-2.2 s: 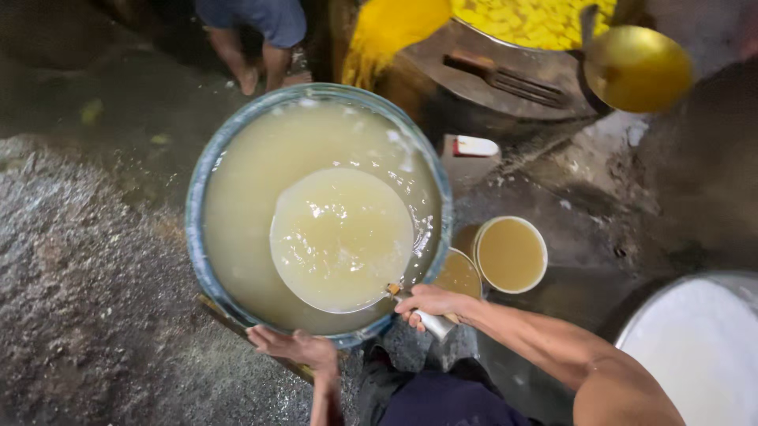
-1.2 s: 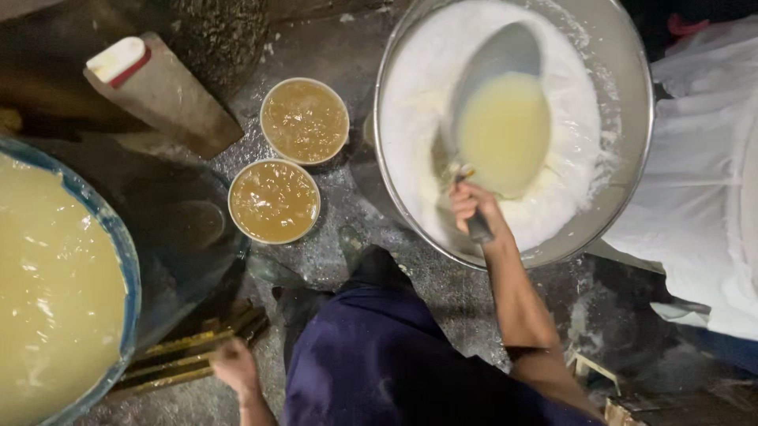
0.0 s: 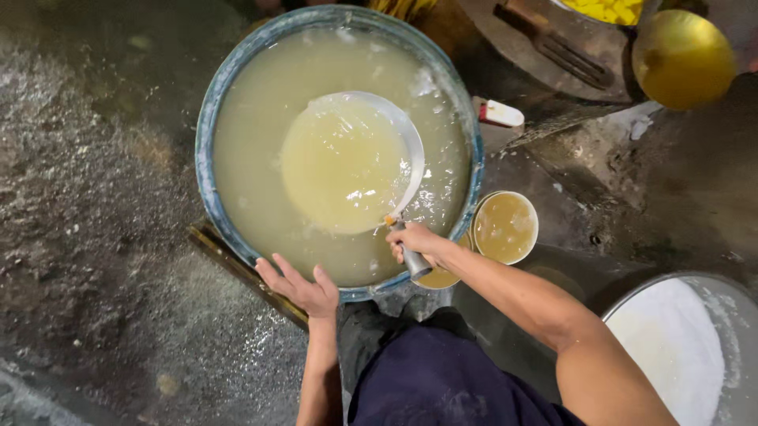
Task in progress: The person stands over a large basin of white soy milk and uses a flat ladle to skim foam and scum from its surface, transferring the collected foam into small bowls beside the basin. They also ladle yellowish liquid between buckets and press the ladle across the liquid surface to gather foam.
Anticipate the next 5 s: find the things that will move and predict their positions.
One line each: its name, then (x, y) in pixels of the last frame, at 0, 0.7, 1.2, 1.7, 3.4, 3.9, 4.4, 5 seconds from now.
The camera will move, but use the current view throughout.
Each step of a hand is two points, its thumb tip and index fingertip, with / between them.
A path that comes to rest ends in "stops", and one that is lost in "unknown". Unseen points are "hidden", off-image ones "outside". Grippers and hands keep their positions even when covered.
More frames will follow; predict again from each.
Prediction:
wide metal ladle with short handle: (355, 166) (460, 192) (620, 330) (738, 315) (511, 213) (661, 356) (663, 208) (401, 78)
left hand: (316, 266)/(273, 255) (294, 253)/(259, 244) unknown
right hand: (385, 237)/(389, 240) (461, 298)/(459, 297) (554, 364)/(553, 371) (645, 360)/(639, 354) (496, 297)/(500, 302) (589, 364)/(584, 366) (590, 305)/(587, 301) (414, 160)/(420, 155)

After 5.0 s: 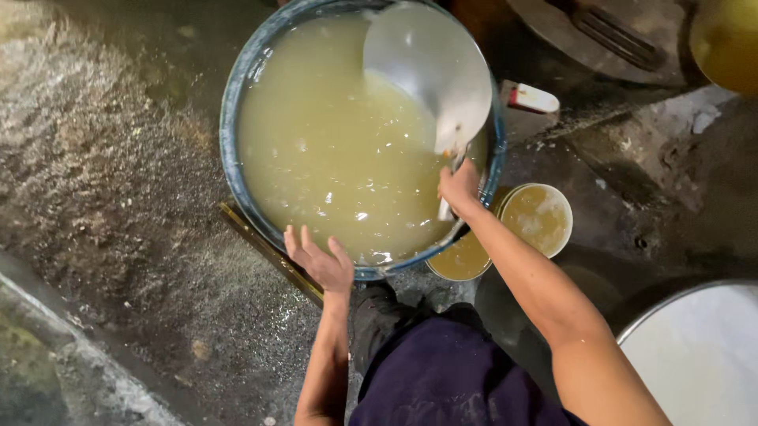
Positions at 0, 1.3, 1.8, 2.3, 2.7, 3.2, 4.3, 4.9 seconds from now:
wide metal ladle with short handle: (431, 80) (615, 285) outside (642, 169) (444, 64) (378, 159) (691, 378) outside
left hand: (329, 237)/(303, 227) (317, 227)/(298, 221) unknown
right hand: (441, 165)/(448, 161) (565, 356)/(562, 354) (671, 413)/(664, 407) (574, 296)/(577, 286) (461, 155)/(473, 150) (400, 227)/(403, 231) (617, 401)/(614, 411) outside

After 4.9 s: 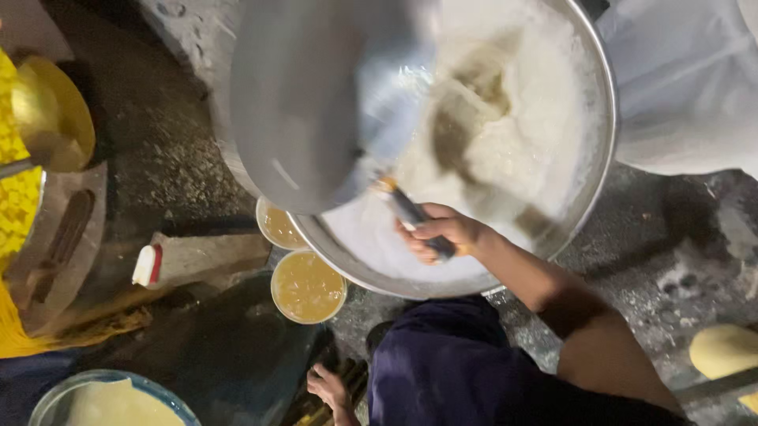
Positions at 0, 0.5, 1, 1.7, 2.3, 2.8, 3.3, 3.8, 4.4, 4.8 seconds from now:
wide metal ladle with short handle: (332, 101) (465, 14) (378, 31) (318, 113) (358, 140) (415, 148) (473, 188) (481, 114) (368, 53) (351, 107)
left hand: (311, 353)/(303, 359) (335, 349)/(332, 356) (350, 360)/(355, 367) (360, 351)/(365, 359) (357, 340)/(362, 344) (341, 349)/(347, 349) (332, 357)/(336, 355) (339, 337)/(341, 335) (327, 342)/(321, 347) (367, 339)/(366, 337)
right hand: (417, 228)/(399, 223) (477, 108)/(500, 87) (406, 80)/(425, 56) (354, 140)/(356, 116) (395, 167)/(402, 141) (433, 177)/(443, 159) (466, 205)/(478, 195) (548, 156)/(564, 161) (398, 111)/(419, 92) (388, 141)/(399, 121)

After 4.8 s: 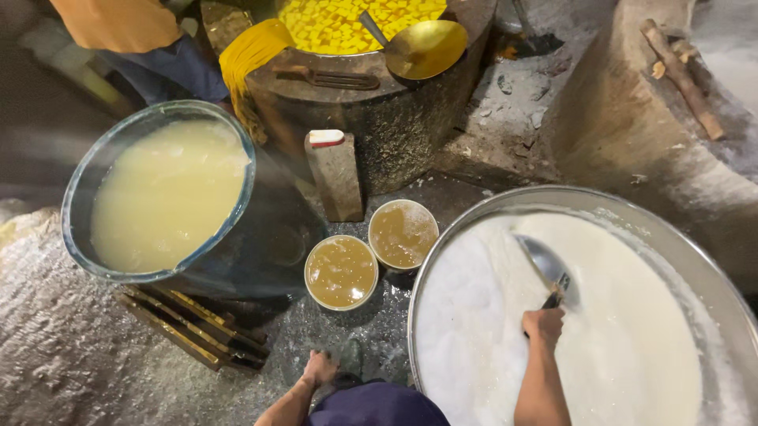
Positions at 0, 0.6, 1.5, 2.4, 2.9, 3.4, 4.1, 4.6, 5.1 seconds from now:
wide metal ladle with short handle: (546, 267) (567, 355) (632, 405) (569, 249) (566, 273) (645, 342) outside outside (614, 421)
left hand: (343, 366)/(339, 364) (352, 339)/(345, 334) (355, 330)/(346, 328) (380, 357)/(373, 335) (402, 340)/(401, 302) (404, 339)/(410, 304) (343, 345)/(335, 345) (347, 332)/(337, 334) (362, 334)/(356, 328)
right hand: (535, 313)/(556, 315) (553, 373)/(582, 380) outside (566, 286)/(591, 276) (566, 314)/(585, 304) (619, 373)/(648, 377) outside outside (554, 402)/(554, 408)

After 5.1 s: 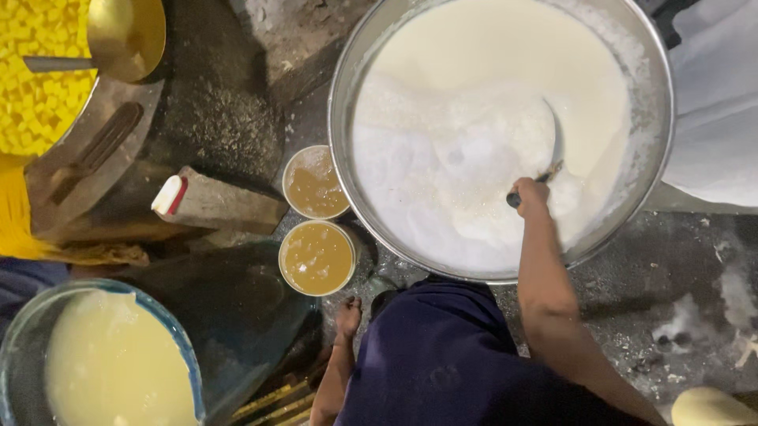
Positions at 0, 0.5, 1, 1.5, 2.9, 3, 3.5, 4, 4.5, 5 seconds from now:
wide metal ladle with short handle: (552, 142) (473, 92) (397, 104) (406, 156) (643, 245) (687, 253) (748, 193) (564, 79) (589, 139) (575, 170)
left hand: (362, 286)/(355, 286) (365, 315)/(363, 319) (352, 319)/(350, 320) (351, 325)/(352, 324) (361, 304)/(358, 303) (363, 299)/(361, 300) (374, 285)/(369, 282) (398, 263)/(366, 219) (418, 253)/(376, 208) (417, 257)/(379, 213)
right hand: (511, 174)/(515, 178) (463, 138)/(477, 134) (420, 144)/(433, 122) (434, 196)/(441, 175) (744, 340)/outside outside outside (579, 145)/(602, 126) (558, 184)/(578, 186) (535, 201)/(537, 206)

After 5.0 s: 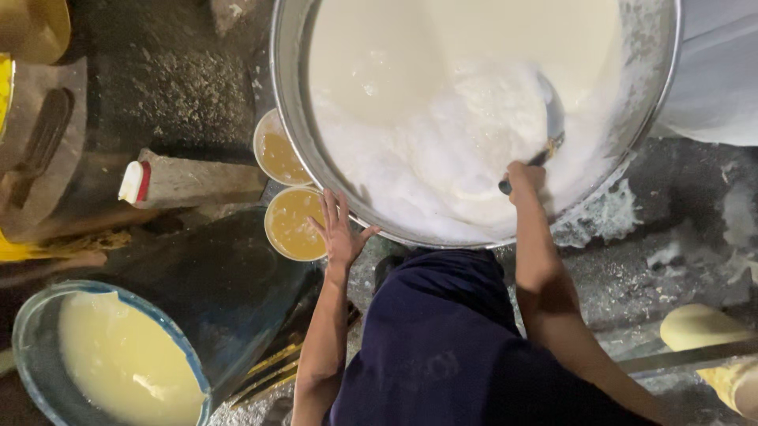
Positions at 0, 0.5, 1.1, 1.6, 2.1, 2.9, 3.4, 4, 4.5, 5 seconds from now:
wide metal ladle with short handle: (552, 116) (485, 70) (373, 80) (367, 137) (430, 178) (585, 209) (698, 253) (596, 18) (576, 105) (535, 109)
right hand: (508, 155)/(512, 160) (460, 127)/(478, 127) (393, 131)/(410, 110) (409, 181)/(414, 162) (483, 229)/(489, 214) (667, 293)/(682, 267) outside (588, 123)/(615, 107) (526, 140)/(530, 143) (497, 151)/(509, 144)

